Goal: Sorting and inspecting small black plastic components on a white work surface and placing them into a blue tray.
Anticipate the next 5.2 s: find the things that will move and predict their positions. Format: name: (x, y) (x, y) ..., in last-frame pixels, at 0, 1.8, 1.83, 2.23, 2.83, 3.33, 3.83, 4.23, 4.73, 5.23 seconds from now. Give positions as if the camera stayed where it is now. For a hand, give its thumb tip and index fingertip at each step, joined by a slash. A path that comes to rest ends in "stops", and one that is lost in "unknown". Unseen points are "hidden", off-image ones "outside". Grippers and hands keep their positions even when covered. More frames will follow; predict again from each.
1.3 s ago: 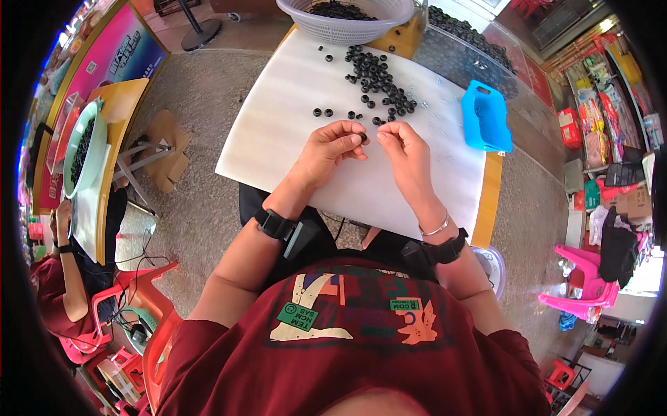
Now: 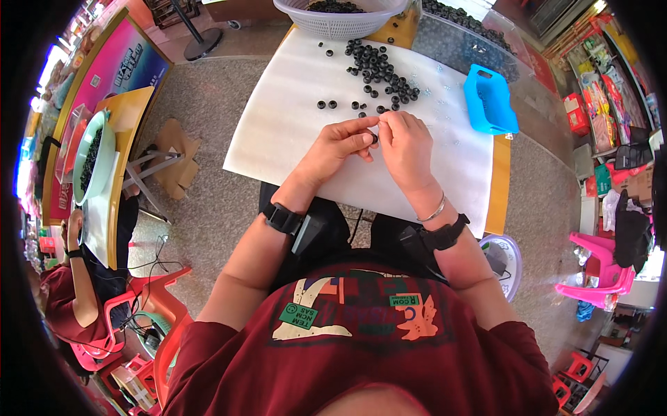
black plastic ring: (373, 138) (361, 136) (361, 137) (356, 133) (364, 139) (370, 144) (365, 141) (372, 144) (372, 145) (367, 143)
left hand: (368, 137)/(377, 122) (354, 132)/(373, 119) (354, 132)/(373, 120) (349, 129)/(371, 117) (358, 132)/(378, 121) (364, 141)/(379, 126) (360, 137)/(376, 121) (367, 144)/(377, 127) (367, 143)/(380, 128) (361, 140)/(379, 128)

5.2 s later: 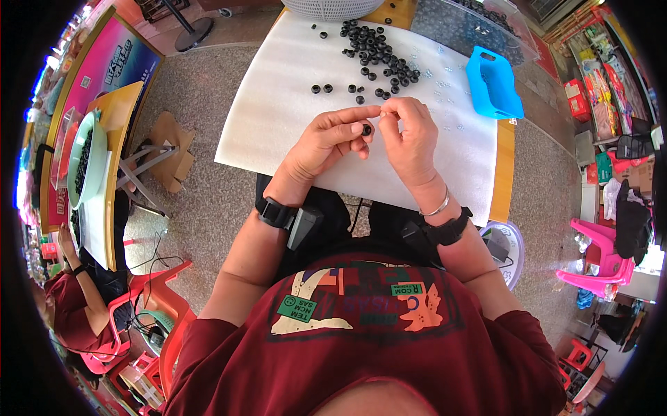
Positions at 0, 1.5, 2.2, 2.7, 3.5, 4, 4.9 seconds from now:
black plastic ring: (366, 129) (351, 109) (363, 114) (344, 98) (352, 102) (356, 105) (358, 109)
small black plastic insert: (361, 89) (361, 89) (361, 89) (361, 89) (358, 102) (362, 103) hidden
left hand: (360, 126)/(378, 112) (343, 111)/(356, 101) (355, 114)/(366, 108) (339, 103)/(351, 95) (343, 104)/(355, 97) (348, 105)/(360, 99) (354, 108)/(363, 104)
right hand: (389, 115)/(389, 114) (447, 134)/(449, 130) (370, 117)/(375, 115) (385, 92)/(385, 93) (364, 105)/(366, 100) (369, 108)/(368, 100) (370, 111)/(368, 105)

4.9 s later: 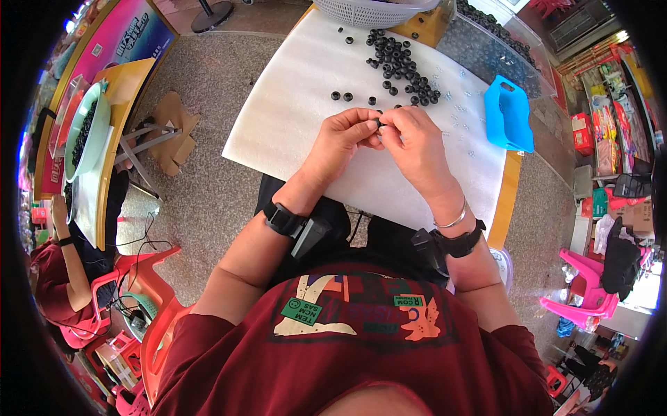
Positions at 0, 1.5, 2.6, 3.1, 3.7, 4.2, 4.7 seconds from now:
black plastic ring: hidden hidden (404, 114) (404, 114) (403, 113) (385, 126) (358, 65)
left hand: (373, 122)/(382, 118) (379, 132)/(386, 122) (368, 127)/(380, 121) (365, 123)/(378, 118) (370, 122)/(384, 117) (372, 121)/(382, 118) (348, 59)/(364, 63)
right hand: (390, 127)/(388, 121) (389, 142)/(387, 129) (450, 145)/(450, 137) (541, 135)/(540, 124) (403, 120)/(407, 112) (387, 134)/(393, 133) (459, 129)/(460, 127)

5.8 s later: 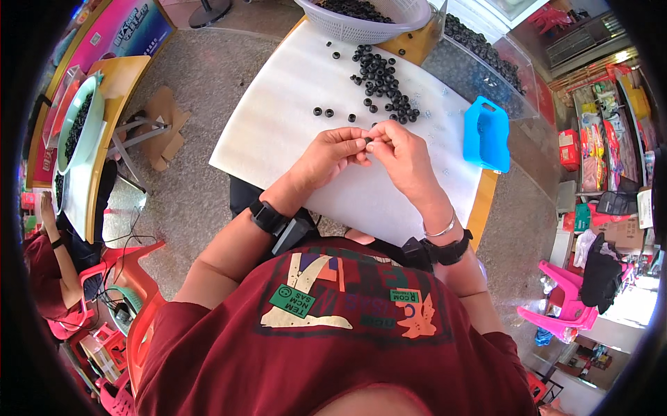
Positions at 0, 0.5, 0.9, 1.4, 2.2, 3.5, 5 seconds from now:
right hand: (374, 143)/(378, 139) (390, 114)/(393, 113) (366, 70)/(365, 59) (357, 105)/(349, 100) (371, 114)/(364, 107) (351, 99)/(351, 97) (376, 141)/(374, 132)

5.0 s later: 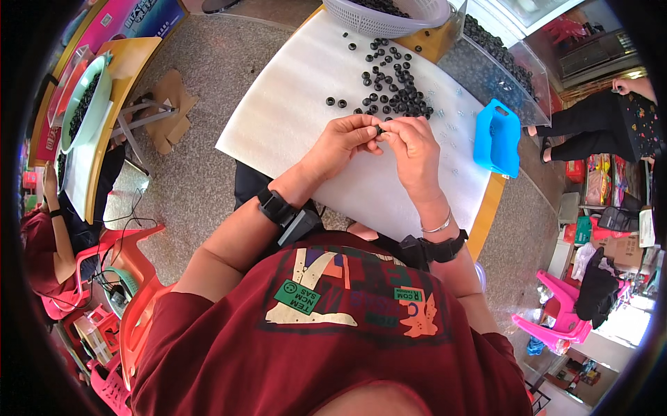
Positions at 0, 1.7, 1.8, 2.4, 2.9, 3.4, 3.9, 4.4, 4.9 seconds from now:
black plastic ring: (378, 130) (371, 122) (370, 125) (366, 113) hidden hidden hidden hidden hidden
black plastic ring: hidden (396, 122) (396, 122) (396, 122) (396, 122) (396, 122) (402, 124) (375, 127) (376, 127)
left hand: (372, 128)/(382, 126) (364, 117)/(377, 123) (363, 117)/(376, 123) (355, 111)/(376, 113) (364, 120)/(382, 120) (363, 116)/(371, 126) (365, 118)/(376, 123) (364, 125)/(375, 118) (367, 125)/(376, 121)
right hand: (389, 136)/(387, 126) (390, 142)/(386, 133) (388, 143)/(385, 135) (386, 129)/(385, 115) (440, 86)/(443, 78) (426, 113)/(427, 105) (406, 128)/(405, 120) (384, 131)/(383, 124) (451, 154)/(451, 153)

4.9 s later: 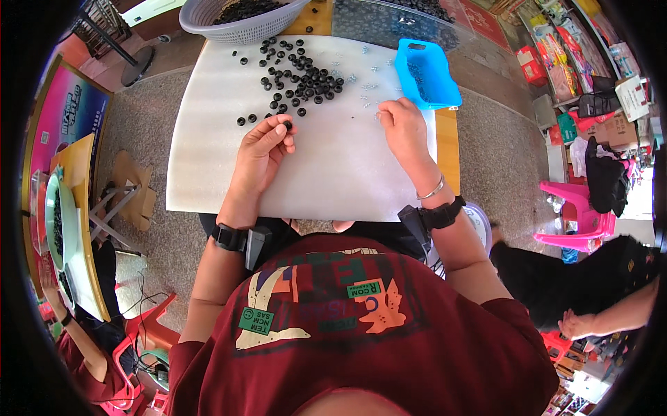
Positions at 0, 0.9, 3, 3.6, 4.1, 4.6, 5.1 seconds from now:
right hand: (382, 113)/(383, 112) (296, 124)/(294, 121) (295, 123)/(290, 117) (303, 121)/(293, 115) (304, 121)/(302, 117) (302, 129)/(300, 121) (300, 132)/(299, 122)

